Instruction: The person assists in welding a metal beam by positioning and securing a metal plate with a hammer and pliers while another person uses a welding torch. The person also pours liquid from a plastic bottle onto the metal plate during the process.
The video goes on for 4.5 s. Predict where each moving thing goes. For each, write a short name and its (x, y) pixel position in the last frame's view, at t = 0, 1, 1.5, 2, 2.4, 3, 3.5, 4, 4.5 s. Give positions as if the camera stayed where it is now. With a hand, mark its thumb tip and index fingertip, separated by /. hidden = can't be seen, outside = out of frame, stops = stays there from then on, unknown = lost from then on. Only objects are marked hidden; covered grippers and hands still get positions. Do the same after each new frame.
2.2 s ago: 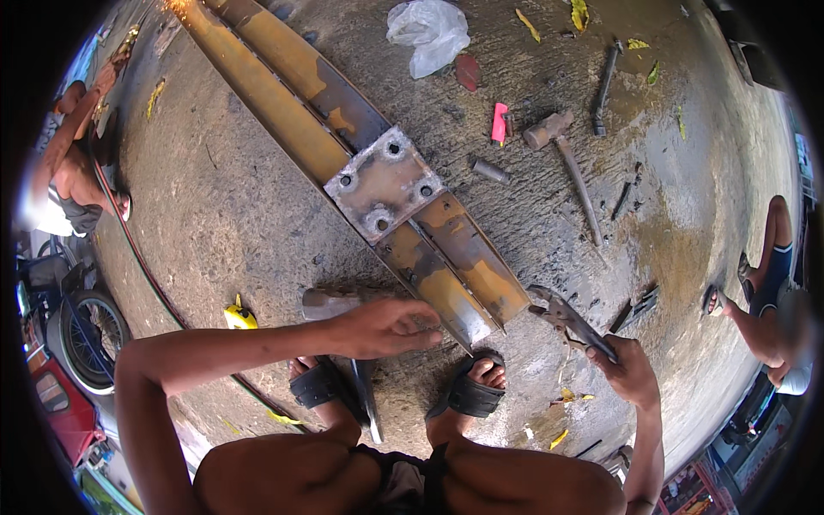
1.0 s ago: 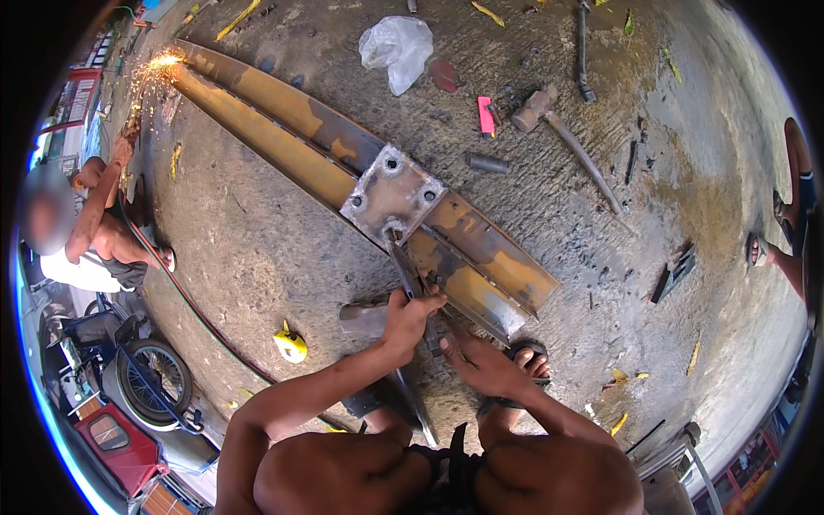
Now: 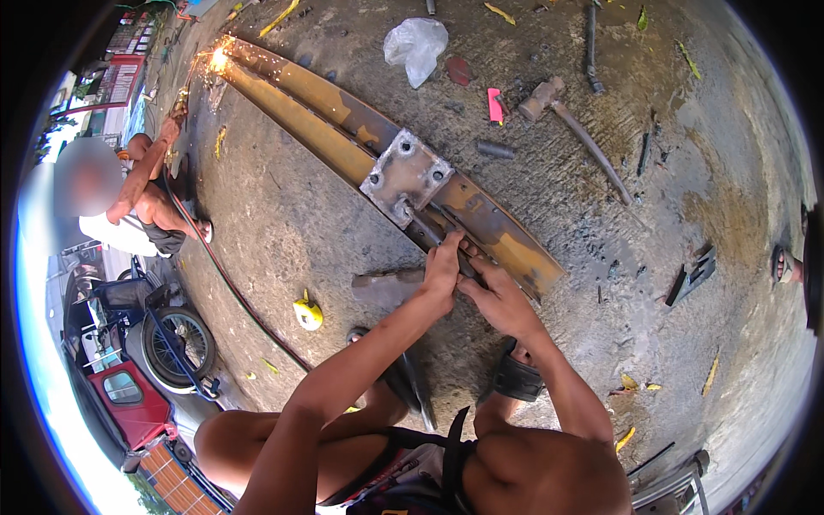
small metal-handled hammer: (574, 127) (574, 127) (568, 139) (535, 252) (531, 259) (514, 251) (520, 188) (483, 171) (493, 129)
left hand: (461, 232)/(466, 241) (464, 252)/(467, 258) (471, 251)/(473, 256) (478, 248)/(477, 254) (475, 249)/(478, 253) (474, 250)/(478, 254) (471, 255)/(476, 257) stops
right hand: (460, 281)/(463, 264) (581, 207)/(600, 185) (574, 173)/(578, 175) (551, 299)/(558, 285) (546, 305)/(551, 288) (534, 288)/(540, 288) (536, 237)/(546, 247) (507, 195)/(511, 217) (508, 183)/(513, 209)

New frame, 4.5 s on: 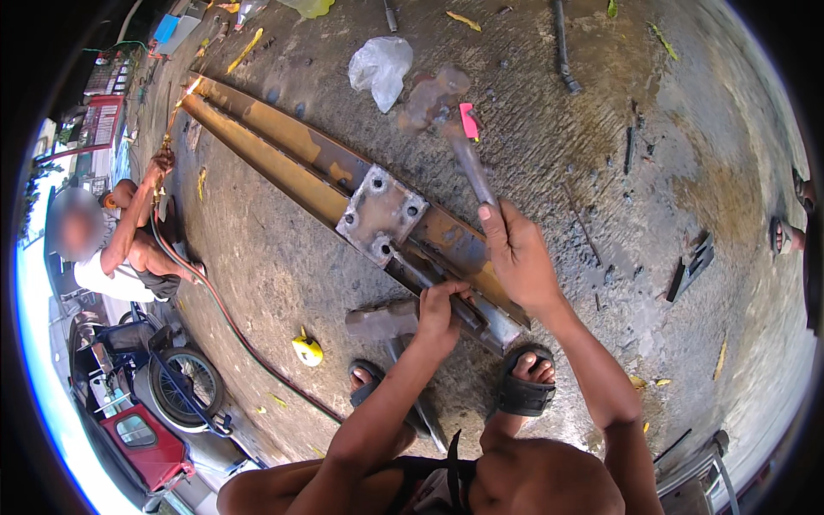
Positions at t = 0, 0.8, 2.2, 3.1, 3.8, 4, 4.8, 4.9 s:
metal locking pliers: (420, 274) (412, 283) (421, 290) (412, 284) (414, 284) (414, 283) (424, 293) (424, 293)
small metal-handled hammer: (463, 152) (524, 218) (535, 212) stops
left hand: (459, 284)/(459, 281) (434, 272)/(435, 293) (444, 303)/(440, 280) (440, 293)/(435, 277) (439, 274)/(441, 274) (431, 267)/(435, 270) (430, 313)/(462, 302) (431, 309)/(459, 303)
right hand: (484, 210)/(493, 233) (540, 258)/(548, 276) (458, 345)/(460, 342) (440, 352)/(455, 357) (457, 337)/(464, 339) (456, 353)/(474, 347) (487, 339)/(480, 360) (485, 340)/(481, 362)

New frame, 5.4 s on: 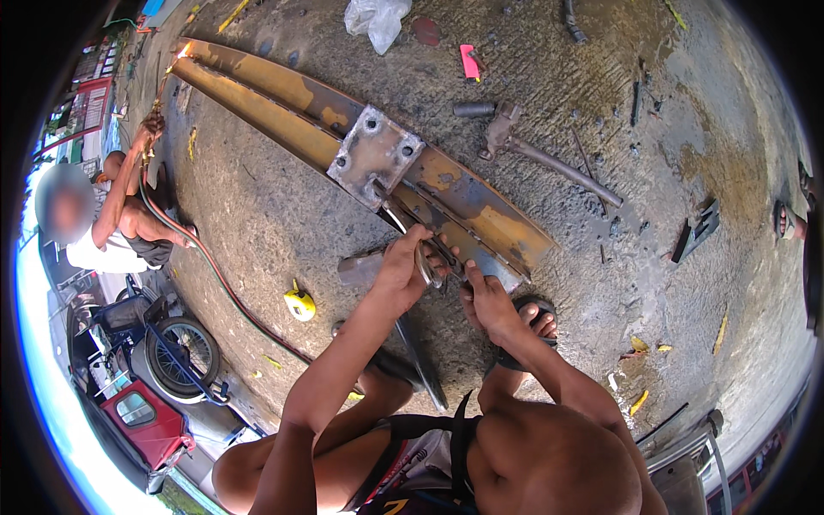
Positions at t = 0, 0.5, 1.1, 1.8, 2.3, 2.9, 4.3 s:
metal locking pliers: (415, 234) (410, 225) (435, 220) (455, 212) (438, 220) (329, 90) (392, 227)
square steel plate with four holes: (375, 157) (375, 157) (375, 157) (375, 157) (388, 158) (297, 1) (397, 51)
left hand: (422, 225)/(434, 232) (434, 219)/(436, 235) (451, 204)/(458, 218) (472, 215)/(481, 226) (459, 222)/(473, 229) (358, 114)/(389, 136) (384, 252)/(401, 243)
right hand: (471, 259)/(466, 300) (462, 274)/(456, 311) (561, 214)/(566, 237) (480, 316)/(499, 277) (460, 287)/(465, 231) (395, 225)/(392, 195) (387, 280)/(389, 252)

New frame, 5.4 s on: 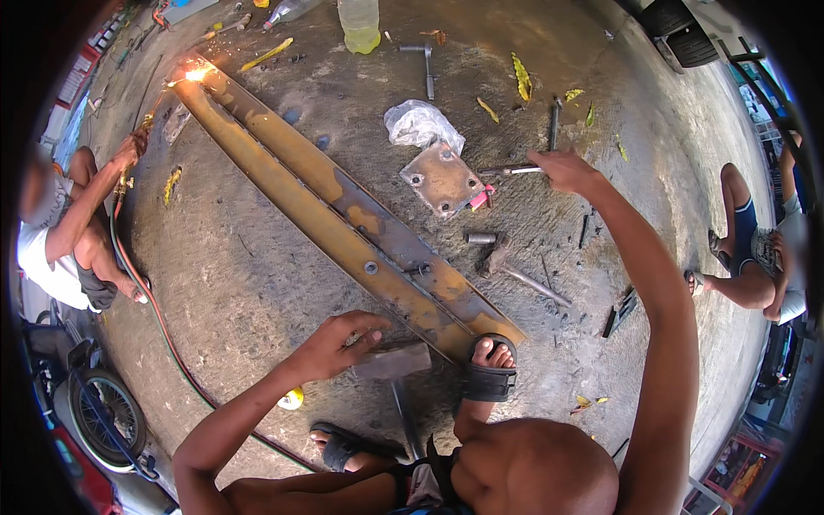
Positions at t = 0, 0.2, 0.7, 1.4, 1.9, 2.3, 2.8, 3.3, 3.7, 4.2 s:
metal locking pliers: (518, 170) (518, 178) (483, 171) (442, 247) (403, 235) (403, 231) (399, 237) (503, 194) (494, 171) (506, 219)
square steel plate with four holes: (442, 179) (442, 179) (442, 179) (442, 179) (442, 179) (442, 179) (442, 179) (442, 179) (441, 181) (449, 199)
left hand: (380, 337)/(387, 325) (395, 320)/(404, 315) (479, 249)/(498, 253) (427, 203)/(461, 206) (413, 211)/(411, 193) (414, 209)/(411, 191) (410, 215)/(410, 201) (510, 265)/(511, 260) (510, 286)/(514, 281) (498, 283)/(508, 292)
right hand: (558, 176)/(529, 154) (541, 202)/(521, 170) (493, 213)/(481, 175) (467, 267)/(468, 232) (479, 253)/(488, 254) (488, 250)/(481, 273) (460, 276)/(483, 234) (537, 211)/(522, 195) (532, 179)/(512, 172) (530, 244)/(516, 222)

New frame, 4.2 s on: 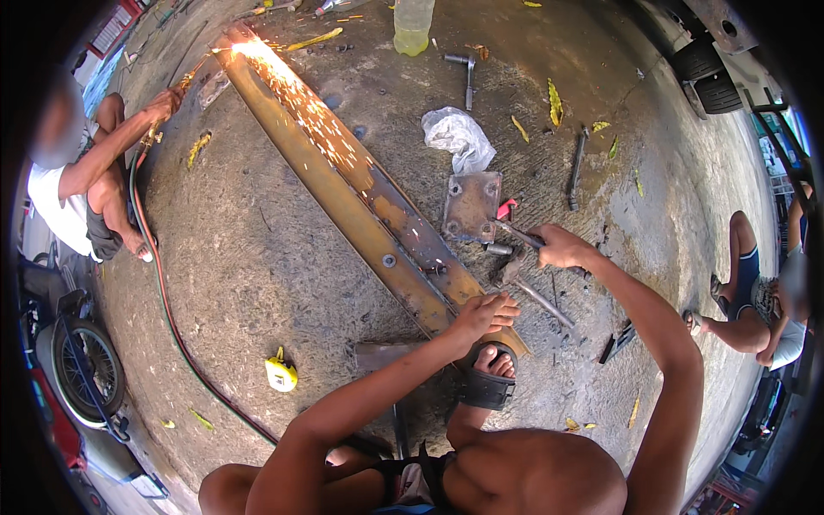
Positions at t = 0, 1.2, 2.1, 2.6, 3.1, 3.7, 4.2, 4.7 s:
metal locking pliers: (520, 236) (394, 309) (321, 346) (345, 343) (345, 344) (340, 345) (340, 349) (328, 353)
small metal-handled hammer: (532, 292) (532, 292) (514, 289) (273, 325) (257, 292) (267, 312) (269, 314) (262, 286)
square steel plate with four holes: (471, 207) (440, 233) (304, 285) (306, 286) (306, 287) (308, 289) (310, 293) (301, 297)
left hand: (506, 294)/(513, 305) (367, 368)/(378, 331) (335, 379)/(336, 378) (359, 380)/(357, 371) (357, 383)/(356, 377) (354, 384)/(353, 379) (357, 388)/(354, 382) (342, 387)/(344, 376)
right hand: (540, 261)/(528, 240) (384, 333)/(390, 316) (550, 291)/(560, 294) (309, 293)/(325, 317) (299, 286)/(326, 307) (302, 305)/(325, 324) (303, 296)/(319, 318) (291, 280)/(313, 271)

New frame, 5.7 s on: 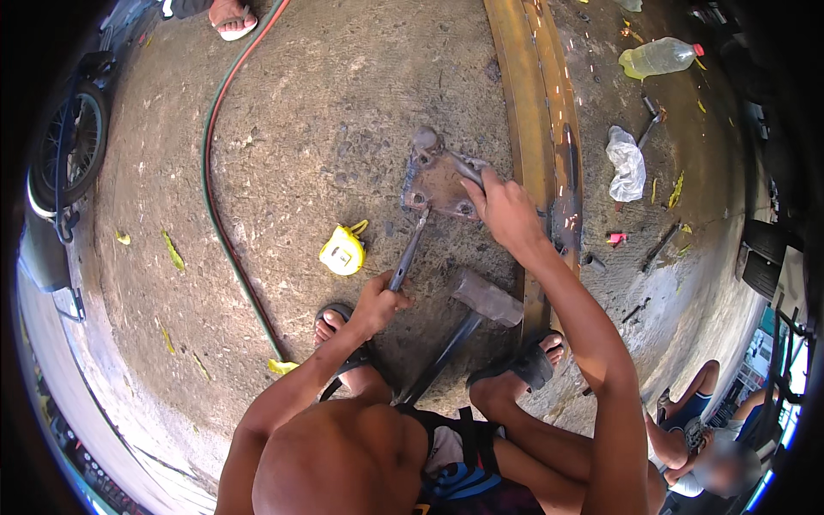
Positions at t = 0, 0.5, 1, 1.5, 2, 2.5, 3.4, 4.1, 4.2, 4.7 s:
metal locking pliers: (408, 254) (404, 255) (409, 255) (403, 253) (398, 251) (401, 253) (400, 251) (398, 235) (402, 239) (404, 246)
small metal-handled hammer: (461, 166) (456, 130) (459, 168) (450, 152) (432, 141) (474, 146) (506, 249) (489, 224) (501, 220) (518, 214)
square steel plate with four holes: (443, 184) (439, 183) (443, 184) (437, 184) (434, 182) (440, 182) (442, 181) (431, 157) (431, 159) (423, 166)
left hand: (407, 301)/(406, 288) (404, 299)/(404, 285) (406, 302)/(408, 287) (403, 301)/(401, 289) (396, 300)/(397, 286) (397, 301)/(397, 288) (394, 298)/(386, 281) (395, 280)/(380, 259) (398, 286)/(381, 265) (402, 295)/(387, 275)
right hand: (464, 178)/(485, 186) (465, 149)/(483, 162) (469, 176)/(488, 177) (460, 166)/(482, 163) (440, 165)/(466, 163) (475, 173)/(492, 172) (519, 267)/(531, 280) (500, 238)/(502, 264) (508, 238)/(508, 264) (520, 239)/(515, 256)

